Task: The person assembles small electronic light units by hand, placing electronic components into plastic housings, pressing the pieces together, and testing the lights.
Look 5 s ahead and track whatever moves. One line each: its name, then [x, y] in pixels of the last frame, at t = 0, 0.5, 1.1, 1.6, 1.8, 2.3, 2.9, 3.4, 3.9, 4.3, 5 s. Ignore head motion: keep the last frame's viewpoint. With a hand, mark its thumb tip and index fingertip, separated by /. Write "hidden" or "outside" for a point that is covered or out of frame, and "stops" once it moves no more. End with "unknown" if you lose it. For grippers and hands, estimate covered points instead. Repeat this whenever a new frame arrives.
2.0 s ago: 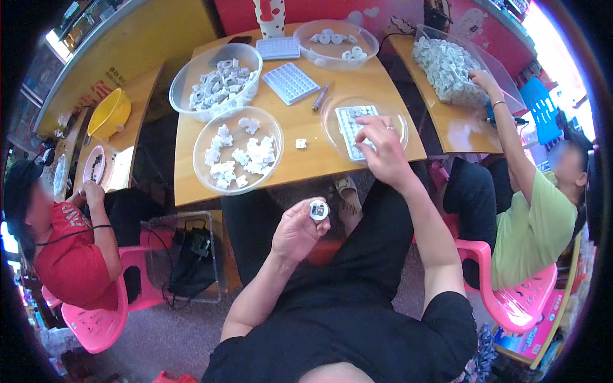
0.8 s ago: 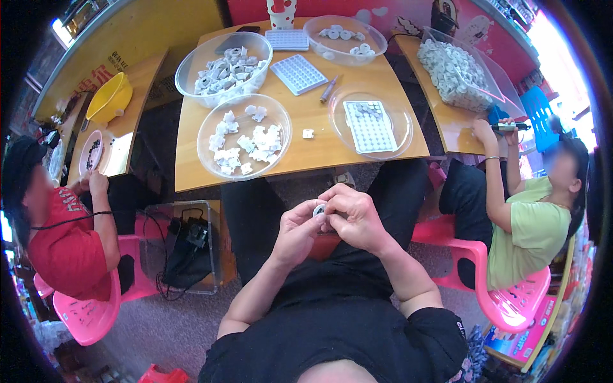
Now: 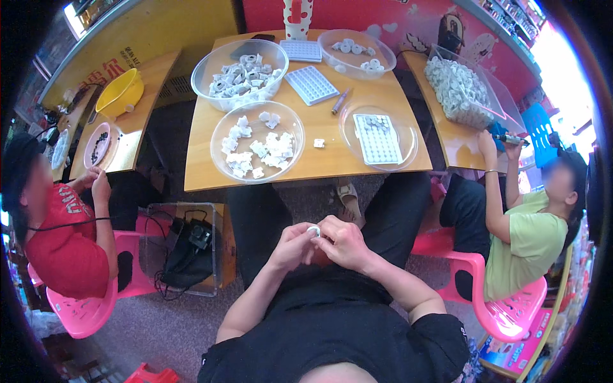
round white plastic light housing: [313, 231] [309, 232] [301, 225] [298, 226] [308, 227] [313, 233] [314, 232] [320, 228] [320, 227] [321, 232] [320, 234]
small white plastic cover: [320, 144] [320, 144] [320, 144] [322, 170] [315, 228] [317, 232] [315, 233] hidden hidden hidden hidden
left hand: [314, 228]/[323, 232] [307, 228]/[315, 234] [291, 223]/[307, 214] [283, 221]/[304, 217] [293, 219]/[314, 219] [303, 226]/[320, 226] [300, 226]/[316, 224] [311, 226]/[323, 220] [314, 227]/[322, 217] [318, 233]/[324, 223] [320, 236]/[325, 223]
right hand: [317, 239]/[323, 235] [315, 244]/[316, 240] [330, 167]/[329, 159] [321, 168]/[319, 167] [320, 237]/[321, 230] [326, 238]/[326, 234] [317, 236]/[321, 224] [320, 229]/[322, 220] [331, 231]/[326, 220] [328, 234]/[326, 228] [325, 230]/[328, 231]

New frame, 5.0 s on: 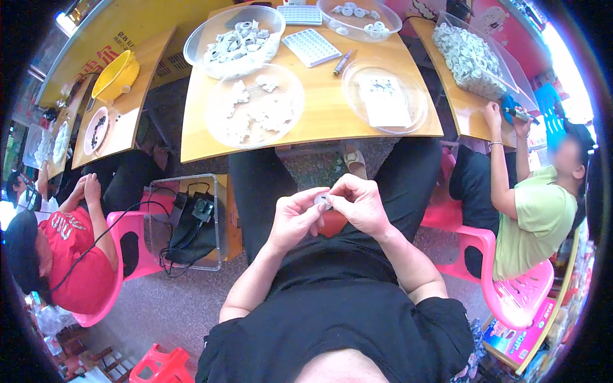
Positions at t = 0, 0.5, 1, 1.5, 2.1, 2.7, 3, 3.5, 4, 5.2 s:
round white plastic light housing: [323, 202] [323, 196] [332, 179] [356, 7] hidden hidden hidden hidden hidden hidden
round white plastic light housing: hidden hidden hidden hidden hidden [318, 151] [323, 176] [322, 177] [328, 180] [334, 187]
left hand: [323, 203]/[328, 189] [321, 197]/[331, 185] [315, 189]/[332, 185] [327, 181]/[332, 176] [333, 179]/[338, 173] [294, 157]/[320, 139] [315, 177]/[325, 157] [313, 184]/[320, 160] [311, 178]/[327, 163] [323, 188]/[334, 174]
right hand: [329, 198]/[332, 198] [332, 208]/[320, 187] [340, 188]/[338, 174] [353, 8]/[360, 2] [265, 46]/[264, 44] [338, 167]/[328, 151] [341, 188]/[334, 175] [395, 91]/[390, 87] [396, 99]/[395, 96] [348, 185]/[347, 181]

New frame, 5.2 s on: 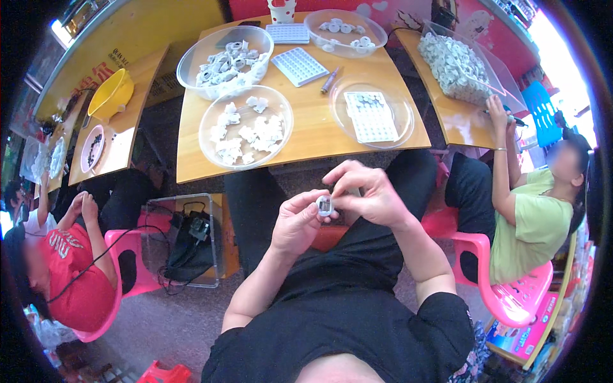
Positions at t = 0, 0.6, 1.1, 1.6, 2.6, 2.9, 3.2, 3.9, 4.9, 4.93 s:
round white plastic light housing: [325, 205] [318, 199] [322, 202] [322, 200] [322, 204] [313, 209] [298, 213] [281, 206] [316, 215] [316, 215]
left hand: [314, 206]/[324, 192] [306, 196]/[318, 185] [310, 199]/[323, 188] [310, 197]/[323, 186] [324, 209]/[330, 198] [314, 206]/[319, 202] [302, 208]/[306, 210] [273, 208]/[283, 196] [302, 209]/[319, 203] [302, 209]/[320, 203]
right hand: [338, 202]/[337, 198] [378, 107]/[372, 100] [378, 112]/[374, 106] [344, 184]/[349, 181] [331, 208]/[333, 209] [320, 215]/[325, 211] [307, 191]/[308, 188] [253, 137]/[250, 137] [322, 222]/[318, 215] [321, 223]/[318, 215]

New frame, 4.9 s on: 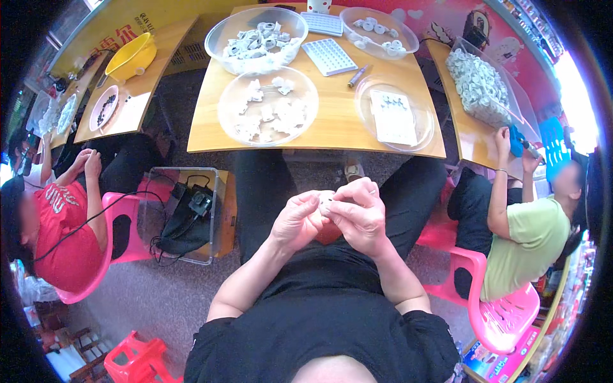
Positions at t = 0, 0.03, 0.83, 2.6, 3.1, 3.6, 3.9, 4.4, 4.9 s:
round white plastic light housing: [327, 205] [327, 205] [327, 203] [330, 201] [329, 205] [334, 201] [358, 164] hidden hidden
left hand: [313, 197]/[331, 194] [313, 197]/[331, 193] [314, 197]/[329, 195] [328, 206]/[332, 191] [328, 209]/[331, 193] [333, 206]/[337, 192] [320, 197]/[325, 185] [324, 197]/[329, 191] [330, 196]/[335, 190]
right hand: [332, 213]/[330, 205] [331, 213]/[330, 205] [327, 212]/[331, 192] [337, 200]/[334, 194] [333, 202]/[335, 205] [336, 201]/[338, 198] [366, 164]/[361, 159] [368, 21]/[364, 15] [302, 44]/[297, 44]

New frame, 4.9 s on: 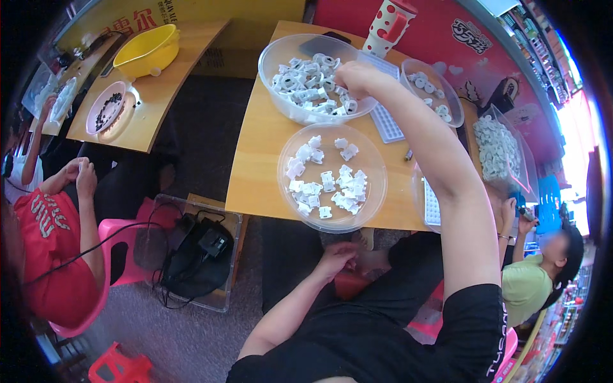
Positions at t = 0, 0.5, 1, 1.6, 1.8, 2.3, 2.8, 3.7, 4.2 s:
round white plastic light housing: hidden [397, 204] [392, 283] [373, 274] [369, 273] [374, 270] [382, 279] [375, 271] [369, 267]
left hand: [354, 251]/[357, 245] [352, 249]/[358, 239] [387, 292]/[398, 273] [365, 280]/[371, 264] [361, 279]/[368, 263] [366, 271]/[374, 256] [374, 278]/[384, 268] [367, 270]/[375, 261] [360, 265]/[370, 255]
right hand: [356, 91]/[350, 88] [415, 196]/[398, 185] [406, 272]/[397, 254] [451, 183]/[450, 180] [444, 180]/[443, 178] [436, 187]/[434, 183] [407, 272]/[414, 272] [448, 216]/[450, 213] [429, 181]/[428, 176]

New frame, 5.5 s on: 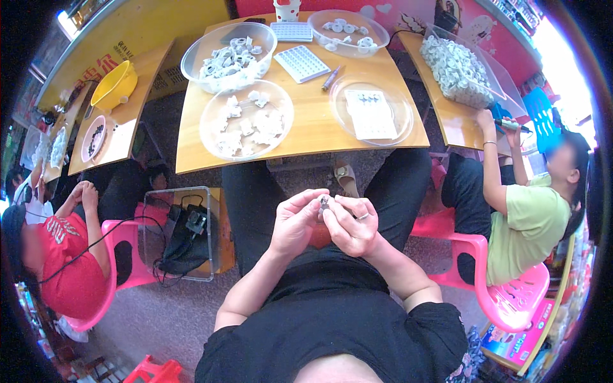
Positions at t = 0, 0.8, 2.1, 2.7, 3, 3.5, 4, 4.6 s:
round white plastic light housing: [325, 203] [325, 204] [299, 199] [292, 206] [299, 206] [319, 215] [321, 220] [333, 222]
small white plastic cover: hidden hidden hidden hidden [316, 142] [338, 213] [331, 220] [346, 217]
left hand: [314, 202]/[324, 191] [322, 206]/[330, 197] [297, 200]/[308, 189] [282, 202]/[295, 195] [291, 200]/[302, 193] [311, 212]/[324, 204] [313, 220]/[324, 212] [324, 222]/[336, 215]
right hand: [332, 219]/[328, 210] [331, 209]/[333, 191] [288, 132]/[285, 123] [265, 119]/[262, 112] [320, 141]/[320, 141] [342, 210]/[339, 209] [332, 225]/[333, 216] [349, 227]/[351, 213]

